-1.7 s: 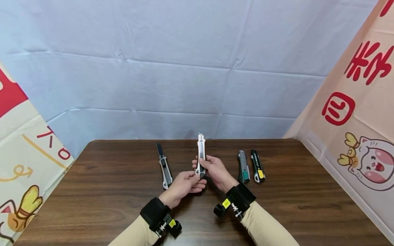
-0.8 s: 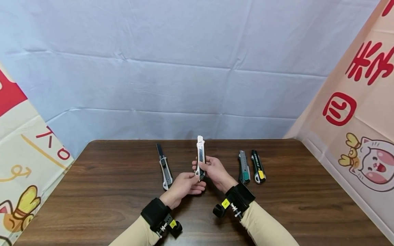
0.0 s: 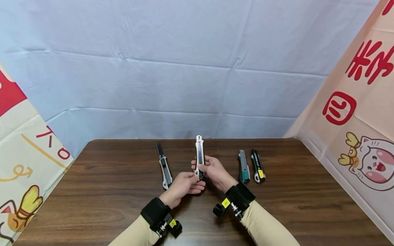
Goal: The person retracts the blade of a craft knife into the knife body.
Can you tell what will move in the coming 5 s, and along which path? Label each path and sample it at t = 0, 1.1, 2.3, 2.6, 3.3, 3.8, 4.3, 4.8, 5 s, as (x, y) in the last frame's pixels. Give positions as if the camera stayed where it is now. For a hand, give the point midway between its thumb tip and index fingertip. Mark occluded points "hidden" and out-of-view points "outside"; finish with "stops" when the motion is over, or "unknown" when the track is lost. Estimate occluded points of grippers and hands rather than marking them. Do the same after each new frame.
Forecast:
silver craft knife: (200, 157) (209, 160) (228, 164) stops
left hand: (205, 177) (215, 181) (229, 178) (225, 176) (217, 172) (184, 158) (165, 164) (169, 159) (170, 164)
right hand: (201, 161) (212, 164) (232, 167) (232, 168) (234, 166) (222, 161) (202, 167) stops

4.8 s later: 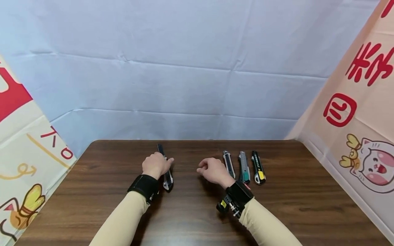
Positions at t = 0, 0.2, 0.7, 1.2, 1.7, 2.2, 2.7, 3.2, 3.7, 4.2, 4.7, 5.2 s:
silver craft knife: (166, 172) (167, 172) (166, 172) (175, 170) (191, 171) (196, 173) (200, 171) (202, 170) stops
left hand: (170, 160) (171, 164) (169, 161) (181, 158) (197, 161) (203, 162) (204, 162) (204, 176) (208, 180) stops
right hand: (203, 169) (203, 168) (203, 169) (201, 165) (201, 158) (203, 159) (207, 157) (208, 154) (208, 153) stops

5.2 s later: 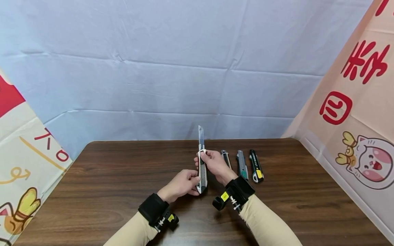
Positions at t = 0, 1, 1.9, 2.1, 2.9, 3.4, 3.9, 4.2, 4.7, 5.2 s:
silver craft knife: (203, 169) (201, 170) (201, 164) (201, 163) (201, 163) (201, 163) (200, 162) (200, 162) (200, 163) (200, 158)

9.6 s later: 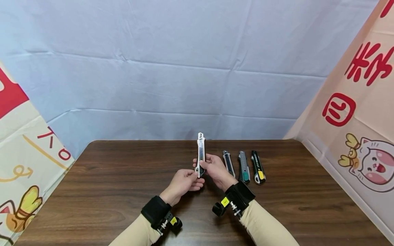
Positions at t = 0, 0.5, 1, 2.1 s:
silver craft knife: (201, 156) (201, 155) (201, 157) (212, 165)
left hand: (204, 174) (204, 174) (205, 175) (212, 178)
right hand: (203, 159) (202, 159) (204, 159) (218, 165)

